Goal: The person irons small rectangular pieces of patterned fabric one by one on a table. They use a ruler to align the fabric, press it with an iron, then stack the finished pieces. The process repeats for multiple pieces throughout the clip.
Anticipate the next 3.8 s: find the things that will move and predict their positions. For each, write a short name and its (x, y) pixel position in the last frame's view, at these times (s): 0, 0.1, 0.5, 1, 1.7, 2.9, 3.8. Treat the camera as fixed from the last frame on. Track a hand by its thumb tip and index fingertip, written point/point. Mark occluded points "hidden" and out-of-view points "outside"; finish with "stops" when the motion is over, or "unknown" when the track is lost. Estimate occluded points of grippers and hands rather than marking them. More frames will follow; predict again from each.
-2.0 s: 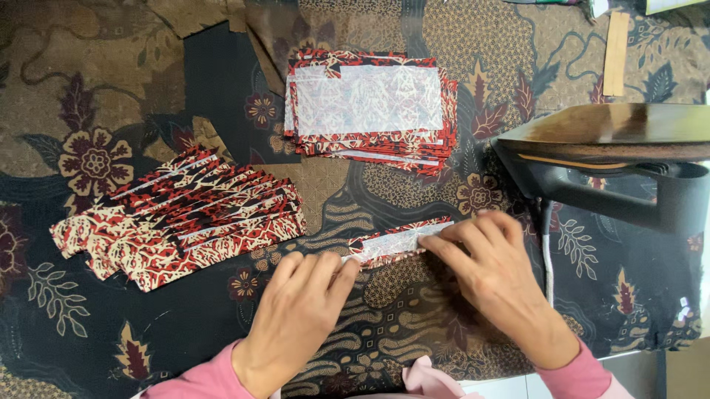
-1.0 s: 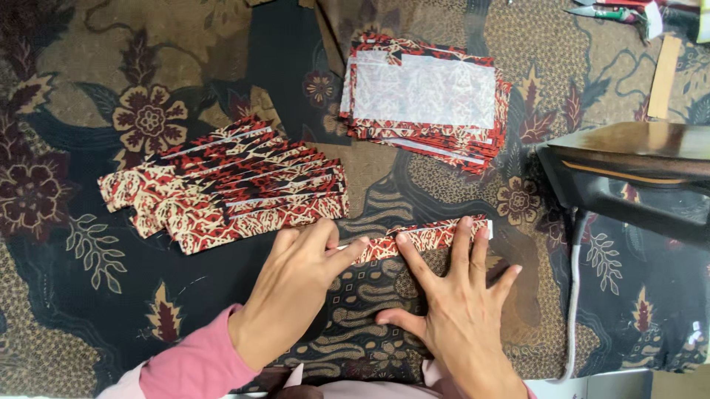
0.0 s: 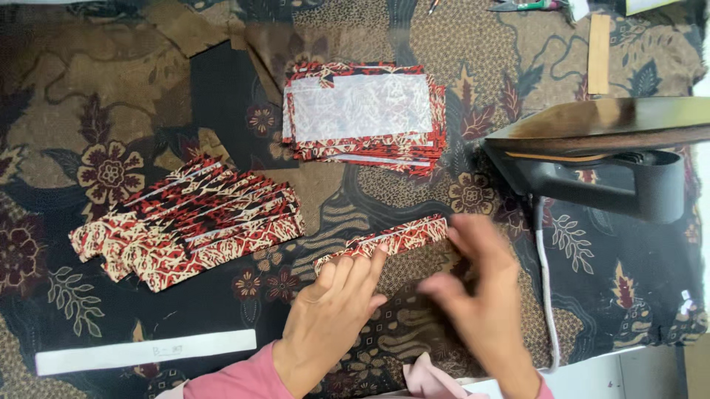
grey electric iron: (599, 153) (599, 153) (520, 199) (424, 250) (405, 257) (486, 248) (595, 164)
red patterned fabric piece: (383, 244) (385, 242) (382, 246) hidden hidden (384, 249) (240, 244)
red patterned fabric piece: (359, 107) (359, 107) (359, 107) (359, 107) (372, 117) (401, 154) (401, 154)
left hand: (380, 296)/(376, 243) (379, 294)/(376, 244) (376, 294)/(374, 244) (288, 246)/(298, 228) (363, 146)/(360, 145) (365, 244)/(361, 229) (225, 242)/(229, 219)
right hand: (419, 283)/(462, 217) (521, 233)/(585, 215) (517, 234)/(562, 212) (394, 288)/(415, 265) (381, 302)/(398, 269) (465, 269)/(498, 247) (561, 234)/(573, 224)

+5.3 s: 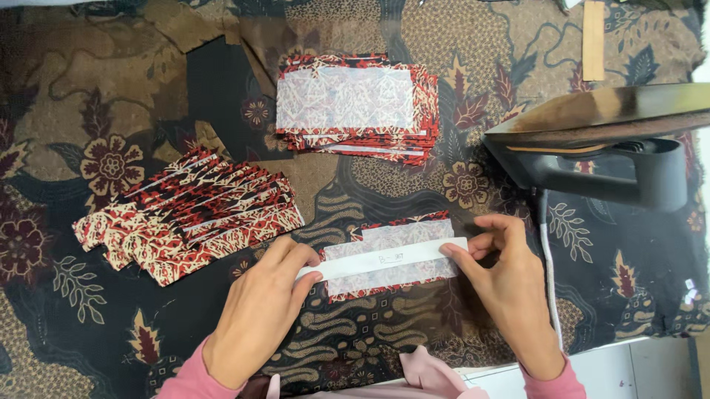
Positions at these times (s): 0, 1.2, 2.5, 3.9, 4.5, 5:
grey electric iron: (599, 144) (599, 144) (599, 144) (599, 144) (599, 144) (520, 195)
white paper ruler strip: (383, 258) (360, 252) (342, 247) (156, 318) (153, 328) (153, 328)
red patterned fabric piece: (386, 258) (387, 244) (384, 242) (390, 239) (380, 239) (381, 240)
left hand: (317, 275)/(312, 262) (353, 287)/(349, 268) (333, 269)/(342, 246) (225, 293)/(212, 284) (374, 292)/(370, 240) (371, 288)/(372, 240)
right hand: (450, 251)/(486, 222) (428, 264)/(427, 249) (439, 239)/(430, 227) (352, 321)/(362, 234) (413, 285)/(459, 222) (522, 227)/(558, 208)

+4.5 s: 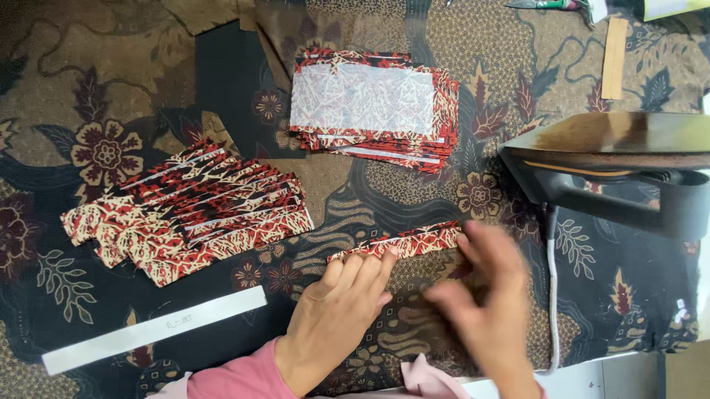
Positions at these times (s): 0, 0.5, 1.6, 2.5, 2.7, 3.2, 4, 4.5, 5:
grey electric iron: (616, 166) (545, 210) (416, 256) (486, 274) (491, 284) (538, 282) (614, 193) (632, 204) (632, 204)
red patterned fabric piece: (397, 244) (398, 245) hidden (353, 270) (353, 270) (353, 270) (423, 247) (261, 244) hidden
red patterned fabric piece: (363, 100) (363, 100) (363, 100) (375, 97) (374, 100) (415, 144) (420, 144) (420, 144) (407, 146)
left hand: (388, 297)/(388, 244) (385, 293)/(390, 244) (245, 288)/(239, 269) (371, 145)/(364, 141) (369, 128)/(371, 124) (392, 213)/(401, 203) (393, 251)/(402, 231) (249, 251)/(237, 232) (231, 243)/(243, 219)
right hand: (430, 293)/(480, 231) (546, 243)/(584, 226) (403, 289)/(405, 263) (437, 288)/(461, 261) (435, 290)/(456, 262) (459, 277)/(489, 259) (619, 223)/(607, 210) (544, 239)/(587, 234) (430, 211)/(404, 184)

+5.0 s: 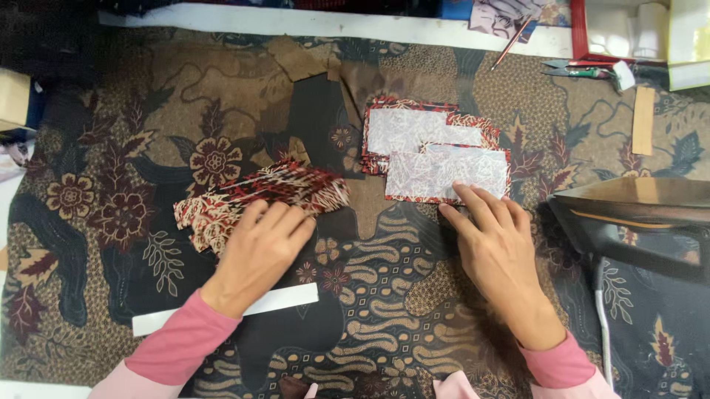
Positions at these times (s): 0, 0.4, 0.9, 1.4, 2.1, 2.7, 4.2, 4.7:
white paper ruler strip: (250, 306) (229, 306) (373, 306) (435, 271) (419, 274) (424, 273) (411, 260) (405, 262)
red patterned fabric piece: (447, 174) (444, 226) (445, 271) (445, 271) (445, 271) (445, 263) (445, 255) (450, 255)
left hand: (295, 236)/(307, 218) (284, 300)/(295, 262) (403, 324)/(407, 305) (372, 272)/(376, 264) (368, 280)/(385, 268) (401, 297)/(400, 285) (389, 266)/(400, 258) (400, 259)/(398, 256)
right hand: (465, 232)/(443, 205) (464, 283)/(448, 255) (451, 323)/(456, 303) (500, 281)/(530, 267) (499, 291)/(488, 275) (472, 300)/(481, 274) (493, 270)/(485, 257) (393, 332)/(415, 250)

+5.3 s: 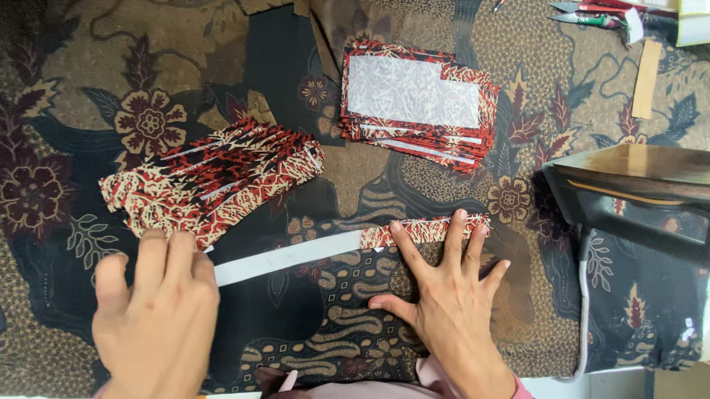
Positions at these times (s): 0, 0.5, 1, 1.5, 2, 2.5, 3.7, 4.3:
grey electric iron: (638, 194) (638, 194) (660, 199) (516, 257) (438, 241) (435, 241) (494, 244) (494, 244)
white paper ruler strip: (283, 258) (172, 286) stops
red patterned fabric piece: (425, 231) (418, 228) (420, 231) (409, 235) hidden hidden (386, 239) (374, 236)
left hand: (205, 281)/(202, 266) (400, 288)/(411, 225) (409, 271)/(416, 227) (389, 272)/(403, 233) (290, 285)/(296, 261) (300, 293)/(307, 261) (366, 246)/(367, 237) (364, 233)/(380, 217)
right hand: (369, 302)/(393, 220) (387, 306)/(447, 213) (641, 235)/(666, 236) (494, 272)/(539, 262) (409, 269)/(438, 246) (410, 268)/(442, 247) (394, 267)/(398, 253) (391, 258)/(390, 248)

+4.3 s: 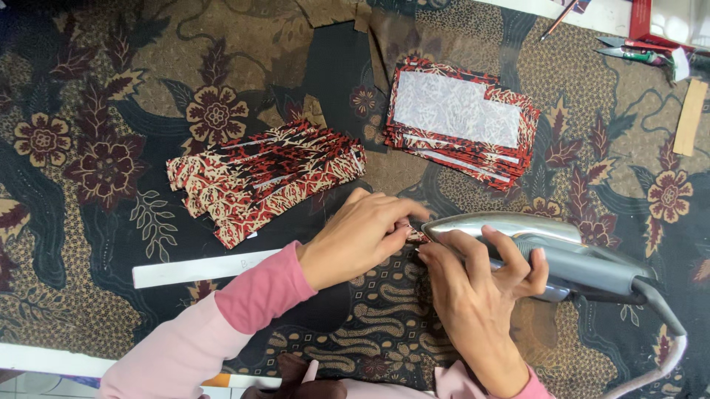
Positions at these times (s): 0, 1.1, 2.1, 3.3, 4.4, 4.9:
grey electric iron: (532, 253) (532, 253) (570, 270) (684, 239) (684, 239) hidden
red patterned fabric piece: (415, 236) (418, 239) (463, 236) (289, 196) (272, 190) (270, 188)
red patterned fabric piece: (457, 109) (457, 109) (457, 109) (458, 103) (453, 125) (453, 125)
left hand: (406, 232)/(423, 218) (394, 233)/(438, 205) (445, 219)/(448, 201) (278, 239)/(275, 224) (198, 228)/(174, 220) (217, 229)/(212, 212)
right hand: (429, 259)/(429, 249) (427, 271)/(479, 221) (553, 266)/(591, 257) (468, 167)/(477, 136) (334, 209)/(324, 193) (251, 227)/(240, 209)

